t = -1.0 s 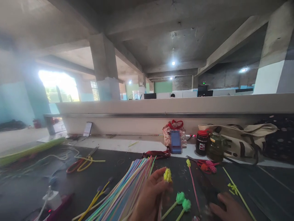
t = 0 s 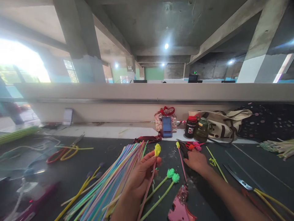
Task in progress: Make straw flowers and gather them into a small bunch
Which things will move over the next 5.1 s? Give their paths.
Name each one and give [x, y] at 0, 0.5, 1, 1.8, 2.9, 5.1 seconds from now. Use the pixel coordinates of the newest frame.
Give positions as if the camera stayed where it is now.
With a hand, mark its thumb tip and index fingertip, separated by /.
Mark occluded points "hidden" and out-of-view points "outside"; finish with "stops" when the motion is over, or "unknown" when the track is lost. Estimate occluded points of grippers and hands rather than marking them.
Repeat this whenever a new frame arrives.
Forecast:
yellow straw flower with pink stem: [151, 178] [156, 181] [171, 177] [189, 170] [194, 175] hidden
green straw flower with green stem: [158, 186] [158, 186] [158, 186] [158, 186] [167, 177] [176, 168]
left hand: [157, 157]/[155, 153] [159, 160]/[157, 156] [171, 159]/[167, 152] [196, 200]/[192, 208] [162, 178]/[163, 182] [175, 161]/[172, 165]
right hand: [186, 158]/[189, 157] [181, 175]/[181, 177] [165, 172]/[165, 174] [185, 164]/[186, 172] [192, 169]/[194, 177] unknown

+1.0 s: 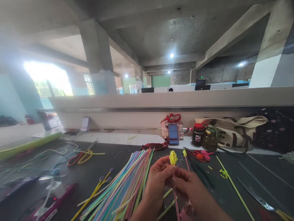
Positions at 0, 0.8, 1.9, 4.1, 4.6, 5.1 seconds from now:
yellow straw flower with pink stem: [175, 184] [193, 179] [200, 185] hidden hidden hidden
green straw flower with green stem: [167, 193] [167, 193] [173, 186] [180, 175] [182, 178] [190, 178]
left hand: [175, 166]/[172, 159] [201, 211]/[197, 220] [168, 187]/[169, 191] [180, 169]/[177, 173] [183, 174]/[181, 177] [190, 180]/[188, 185]
right hand: [169, 179]/[170, 181] [188, 172]/[190, 181] [197, 178]/[200, 187] unknown

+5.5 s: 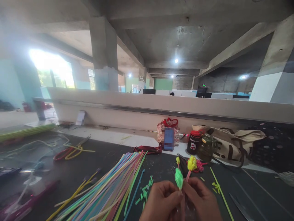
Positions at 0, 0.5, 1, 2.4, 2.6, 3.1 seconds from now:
yellow straw flower with pink stem: [187, 179] [184, 179] [184, 180] [171, 181] [166, 175] [146, 170]
green straw flower with green stem: [180, 195] [179, 194] [179, 195] [169, 195] [166, 192] [144, 184]
green straw flower with green stem: [163, 212] [163, 212] [163, 212] [163, 212] [163, 212] outside
left hand: [184, 194]/[178, 200] [182, 196]/[178, 199] [180, 196]/[177, 203] [169, 188]/[168, 195] [167, 181]/[163, 186] [150, 169]/[146, 173]
right hand: [182, 183]/[184, 191] [182, 182]/[182, 187] [181, 181]/[181, 186] [163, 193]/[162, 207] [165, 187]/[164, 204] [173, 209]/[165, 209]

